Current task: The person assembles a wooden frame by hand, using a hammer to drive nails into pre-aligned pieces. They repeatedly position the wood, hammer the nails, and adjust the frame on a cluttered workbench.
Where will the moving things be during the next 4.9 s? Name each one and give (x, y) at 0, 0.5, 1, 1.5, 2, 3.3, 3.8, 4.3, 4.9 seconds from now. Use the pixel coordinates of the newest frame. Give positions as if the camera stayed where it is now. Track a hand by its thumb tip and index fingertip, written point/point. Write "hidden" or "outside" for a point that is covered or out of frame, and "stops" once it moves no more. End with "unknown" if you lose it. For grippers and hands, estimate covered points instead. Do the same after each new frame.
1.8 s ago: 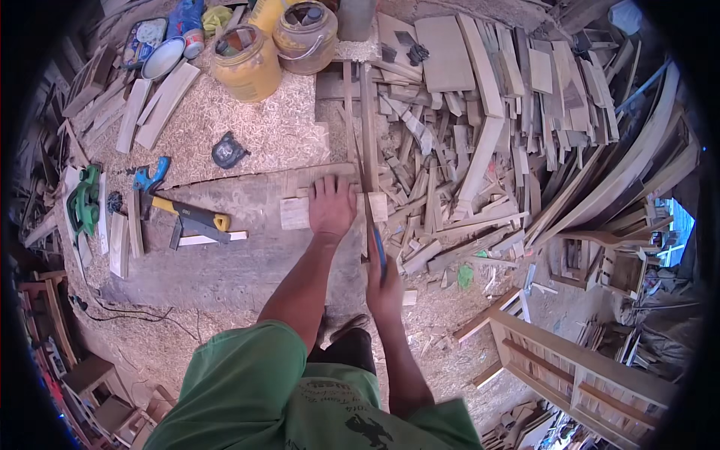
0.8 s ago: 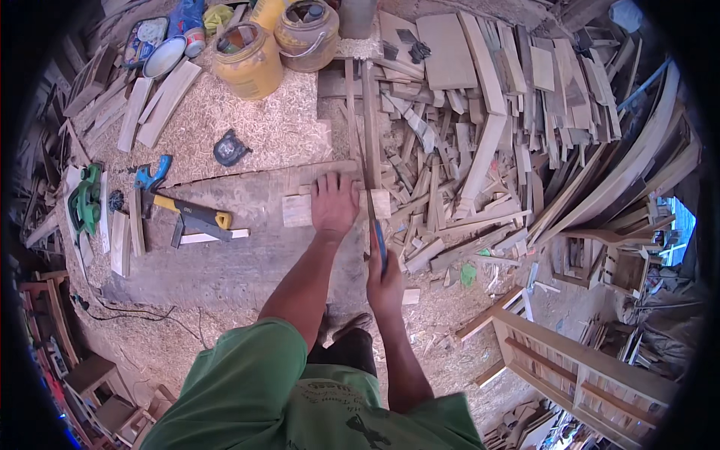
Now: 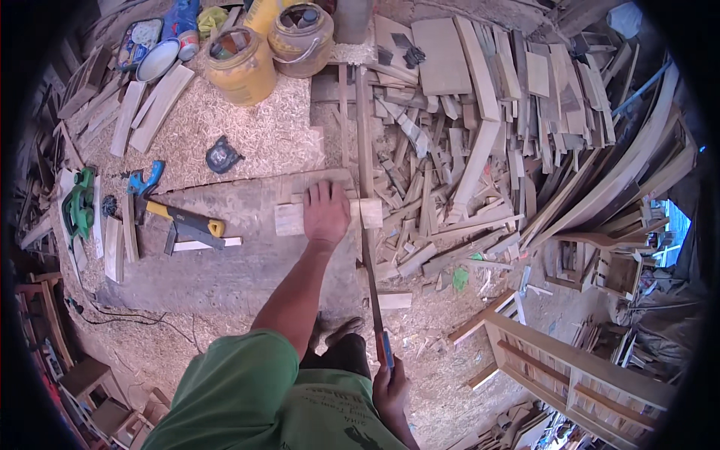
hand saw with orange and blue handle: (374, 292) (375, 295) (375, 297) (374, 296) (373, 297) (366, 216) (368, 224) (366, 226) (375, 280)
right hand: (384, 358)/(385, 348) (387, 362)/(385, 354) (380, 360)/(383, 352) (379, 355)/(383, 347) (378, 357)/(383, 350) (373, 251)/(374, 261) (368, 261)/(375, 262) (364, 281)/(371, 280) (379, 337)/(382, 332)

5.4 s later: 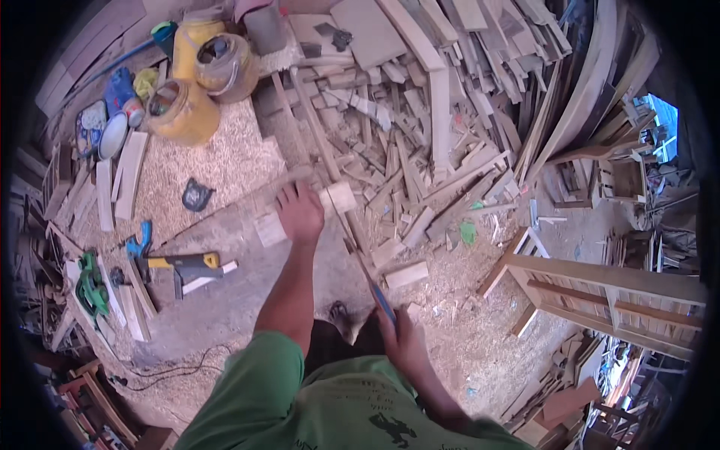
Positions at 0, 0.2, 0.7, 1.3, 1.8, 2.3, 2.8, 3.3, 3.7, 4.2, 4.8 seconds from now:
hand saw with orange and blue handle: (360, 259) (348, 220) (343, 218) (340, 214) (382, 302) (259, 253) (249, 233) (239, 245) stops
short pale wooden board: (292, 218) (296, 218) (296, 219) (295, 213) (302, 214) (285, 293) (133, 313) (123, 308) stops
left hand: (310, 193)/(303, 189) (314, 193)/(306, 189) (314, 191)/(305, 188) (312, 187)/(304, 183) (319, 189)/(306, 177) (295, 307)/(272, 282) (153, 322)/(129, 312) (227, 354)/(205, 353) (342, 419)/(347, 419) (392, 380)/(395, 379) (409, 424)/(412, 421)
right hand: (380, 317)/(386, 308) (365, 271)/(373, 268) (363, 273)/(372, 271) (353, 262)/(362, 261) (422, 338)/(428, 328) (345, 276)/(337, 250) (327, 269)/(313, 240) (285, 270)/(280, 263) (243, 251)/(247, 250) (283, 363)/(283, 358) (288, 416)/(286, 407)

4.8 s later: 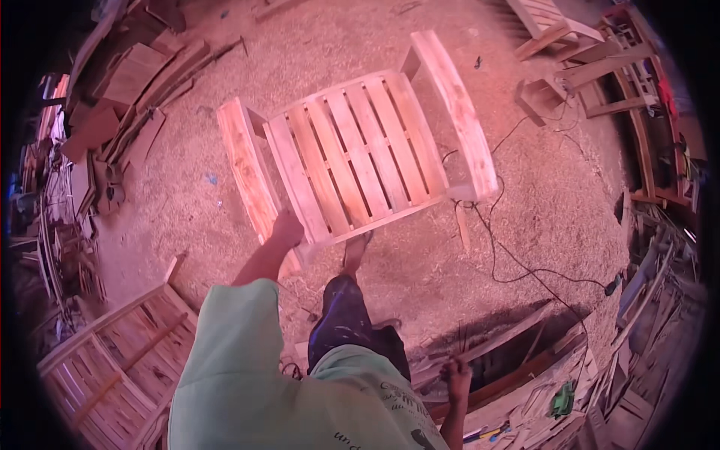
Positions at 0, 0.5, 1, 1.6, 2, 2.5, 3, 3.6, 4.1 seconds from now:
thin curved wooden slat: hidden (286, 177) (359, 217) (374, 247) (375, 246) (368, 244) (378, 208) (514, 287) (432, 431)
thin curved wooden slat: hidden hidden (291, 175) (285, 177) (287, 171) (317, 175) (350, 183) (497, 311) outside
left hand: (295, 239)/(291, 236) (297, 236)/(291, 237) (395, 271)/(388, 267) (312, 230)/(302, 235) (315, 236)/(309, 236) (358, 230)/(352, 231) (363, 250)/(366, 251) (420, 344)/(416, 330) (399, 391)/(409, 373)
right hand: (451, 361)/(449, 359) (447, 326)/(450, 323) (433, 312)/(434, 309) (402, 307)/(403, 316) (402, 311)/(406, 321) (396, 311)/(398, 321) (393, 299)/(385, 306) (376, 347)/(375, 337) (436, 427)/(435, 417)

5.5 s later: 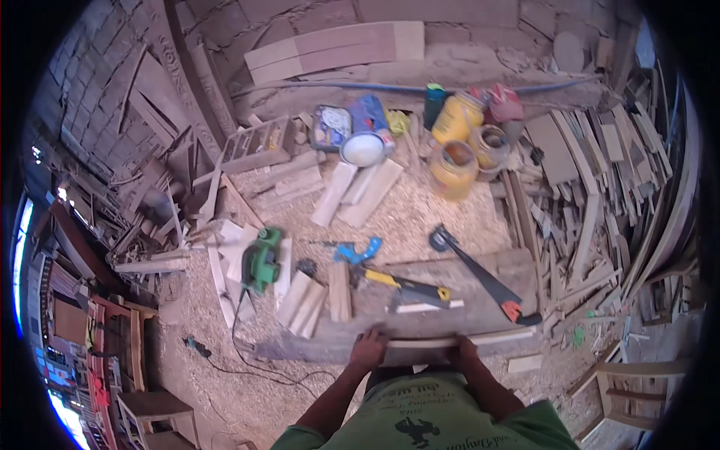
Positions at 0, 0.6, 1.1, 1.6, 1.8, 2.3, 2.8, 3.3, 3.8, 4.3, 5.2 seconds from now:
thin curved wooden slat: (456, 341) (462, 352) (461, 363) (455, 353) (457, 356) (454, 351) (456, 344) (457, 340) (460, 345) (462, 324) (499, 325)
thin curved wooden slat: (456, 345) (467, 358) (462, 372) (456, 362) (458, 364) (453, 358) (455, 349) (455, 343) (473, 350) (462, 340) (462, 340)
wooden compartment tray of nails: (258, 144) (258, 144) (256, 150) (263, 179) (295, 192) (366, 230) stops
brown wooden block: (340, 291) (340, 291) (340, 291) (340, 291) (340, 291) (340, 291) (340, 291) (340, 291) (340, 291) (339, 281) (440, 317)
left hand: (386, 350)/(387, 336) (244, 172)/(246, 180) (233, 158)/(245, 166) (236, 178)/(243, 179) (276, 180)/(278, 174) (362, 212)/(370, 199) (375, 236)/(379, 223) (371, 343)/(379, 337) (393, 344)/(396, 334) (348, 301)/(336, 297) (440, 322)/(442, 310)
right hand: (458, 336)/(450, 338) (471, 343)/(464, 346) (467, 352)/(458, 358) (461, 348)/(455, 353) (466, 347)/(455, 353) (456, 343)/(454, 345) (457, 334)/(450, 341) (453, 333)/(452, 349) (445, 352)/(440, 334) (468, 346)/(471, 327) (465, 326)/(469, 311)

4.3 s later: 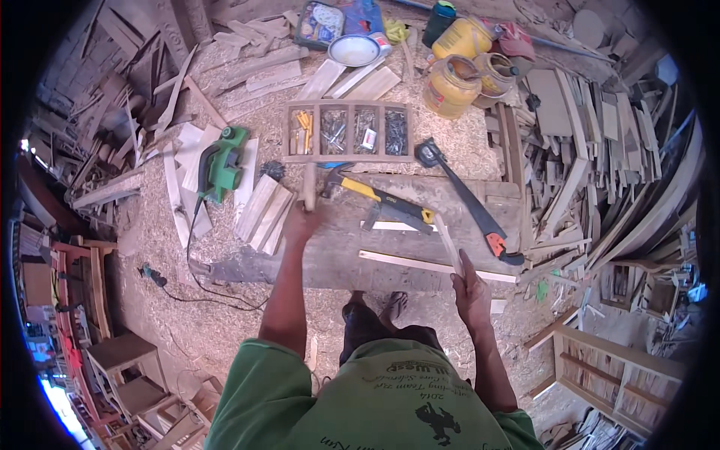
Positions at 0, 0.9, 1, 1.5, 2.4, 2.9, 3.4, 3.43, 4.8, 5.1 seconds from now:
thin curved wooden slat: (450, 250) (492, 257) (492, 255) (490, 247) (498, 247) (490, 256) (473, 253) (472, 253) (498, 239) (499, 245)
yellow and black claw hammer: (378, 196) (378, 196) (378, 196) (378, 196) (378, 196) (378, 196) (379, 196) (379, 197) (452, 238) (456, 240)
brown wooden block: (311, 188) (427, 237) (429, 238) (427, 240) (431, 240) hidden hidden hidden hidden hidden
left hand: (319, 211)/(305, 207) (425, 244)/(428, 230) (422, 243)/(425, 231) (423, 239)/(423, 226) (411, 238)/(419, 211) (413, 248)/(419, 234) (417, 255)/(425, 243) (418, 255)/(425, 243) (409, 228)/(413, 213) (413, 233)/(418, 218)
right hand: (454, 276)/(460, 254) (458, 251)/(464, 235) (454, 249)/(458, 235) (451, 246)/(451, 231) (445, 241)/(446, 225) (439, 233)/(441, 225) (385, 211)/(387, 191) (385, 211)/(386, 192) (440, 226)/(445, 224) (443, 228)/(449, 230)

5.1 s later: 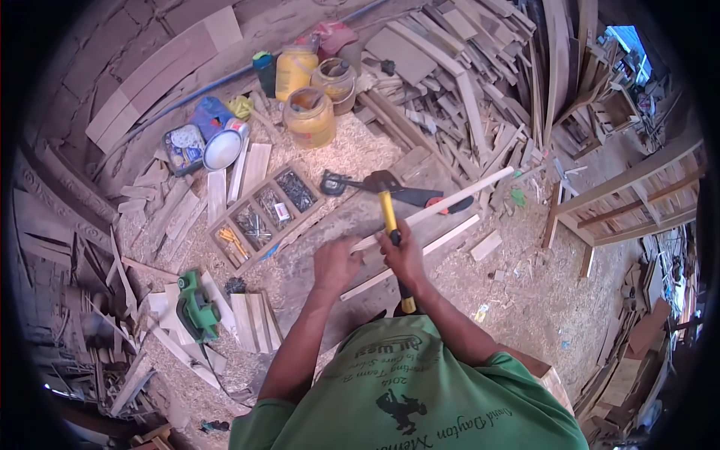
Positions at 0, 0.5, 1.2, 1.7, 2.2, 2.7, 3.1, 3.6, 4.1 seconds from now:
thin curved wooden slat: (433, 209) (431, 227) (424, 221) (435, 216) stops
yellow and black claw hammer: (395, 236) (401, 248) (393, 242) (394, 243) (393, 246) (394, 242) (420, 278) (417, 280) (413, 280)
left hand: (362, 256)/(358, 242) (317, 207)/(314, 203) (282, 193)/(286, 188) (346, 252)/(345, 247) (358, 255)/(359, 250) stops
right hand: (379, 235)/(386, 231) (386, 249)/(394, 248) (380, 242)/(389, 241) (379, 243)/(387, 238) (379, 245)/(389, 240) (381, 244)/(388, 233) (414, 281)/(410, 248) (415, 278)/(402, 250) (411, 275)/(399, 246)

